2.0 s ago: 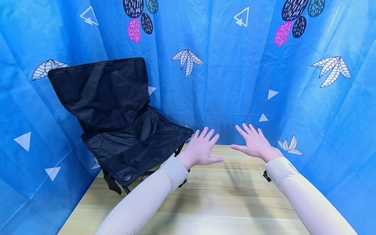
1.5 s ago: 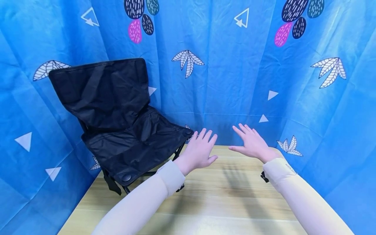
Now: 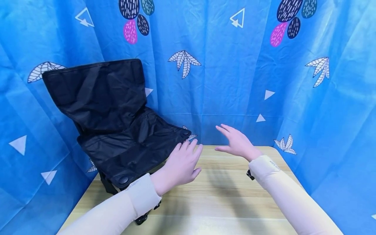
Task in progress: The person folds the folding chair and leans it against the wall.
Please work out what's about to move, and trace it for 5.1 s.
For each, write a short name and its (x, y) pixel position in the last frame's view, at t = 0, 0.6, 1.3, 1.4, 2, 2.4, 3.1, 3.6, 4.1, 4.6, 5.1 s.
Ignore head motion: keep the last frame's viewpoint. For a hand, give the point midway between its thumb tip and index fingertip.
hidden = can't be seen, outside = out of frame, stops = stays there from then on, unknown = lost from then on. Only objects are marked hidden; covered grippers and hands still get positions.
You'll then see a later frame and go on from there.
left hand: (199, 158) (189, 159) (173, 160) (171, 161) (158, 164) (149, 164) (134, 168) (130, 174) (131, 181) (130, 182) (131, 185)

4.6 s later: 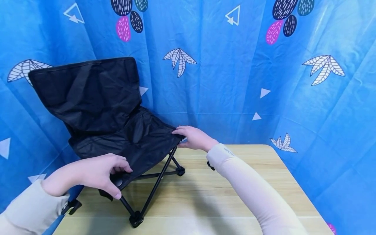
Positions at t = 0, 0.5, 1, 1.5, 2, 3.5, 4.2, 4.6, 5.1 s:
black folding camp chair: (112, 132) (113, 132) (117, 132) (123, 132) (131, 132) (155, 128) (166, 126) (171, 125) (180, 125)
left hand: (123, 186) (125, 188) (130, 190) (137, 190) (147, 189) (173, 186) (180, 182) (181, 182) (177, 178)
right hand: (172, 141) (174, 142) (178, 142) (184, 142) (191, 142) (211, 141) (220, 142) (225, 145) (229, 149)

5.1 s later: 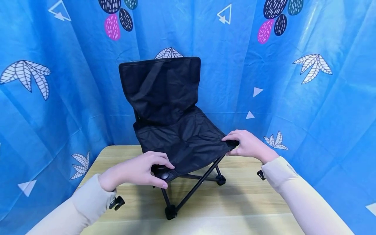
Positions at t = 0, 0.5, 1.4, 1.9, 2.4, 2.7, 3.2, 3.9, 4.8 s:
black folding camp chair: (172, 125) (177, 124) (183, 124) (188, 123) (190, 122) (191, 121) (191, 120) (191, 120) (187, 122)
left hand: (169, 180) (164, 175) (159, 166) (158, 162) (157, 157) (157, 154) (158, 152) (157, 153) (152, 159)
right hand: (222, 149) (224, 151) (226, 156) (227, 157) (226, 157) (225, 156) (224, 153) (228, 153) (226, 157)

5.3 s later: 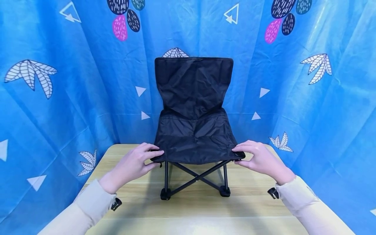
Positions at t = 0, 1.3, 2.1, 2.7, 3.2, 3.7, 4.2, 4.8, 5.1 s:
left hand: (158, 159) (160, 156) (163, 154) (163, 151) (166, 149) (167, 146) (170, 144) (172, 141) (173, 141)
right hand: (232, 158) (231, 156) (230, 154) (227, 152) (226, 150) (222, 147) (219, 145) (217, 143) (215, 142)

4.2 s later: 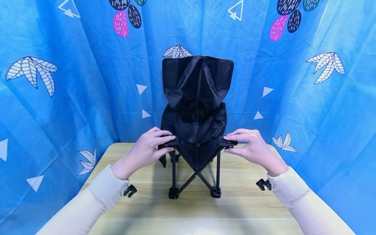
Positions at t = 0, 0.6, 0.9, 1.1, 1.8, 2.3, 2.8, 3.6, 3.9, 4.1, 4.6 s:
black folding camp chair: (196, 123) (196, 124) (196, 124) (196, 124) (197, 125) (197, 126) (198, 127) (200, 129) stops
left hand: (172, 144) (174, 142) (175, 141) (176, 141) (180, 140) (183, 139) (189, 139) (195, 139) stops
right hand: (223, 146) (221, 143) (219, 143) (219, 143) (217, 141) (213, 140) (208, 140) stops

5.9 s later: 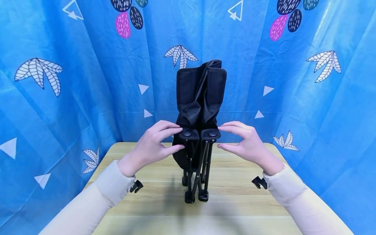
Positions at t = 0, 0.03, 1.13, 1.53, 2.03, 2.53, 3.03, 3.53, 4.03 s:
left hand: (180, 139) (179, 139) (169, 147) (168, 152) (169, 159) (171, 166) (174, 173) (177, 179) (178, 184)
right hand: (216, 138) (217, 138) (222, 144) (221, 148) (221, 153) (219, 160) (218, 165) (218, 170) (217, 176)

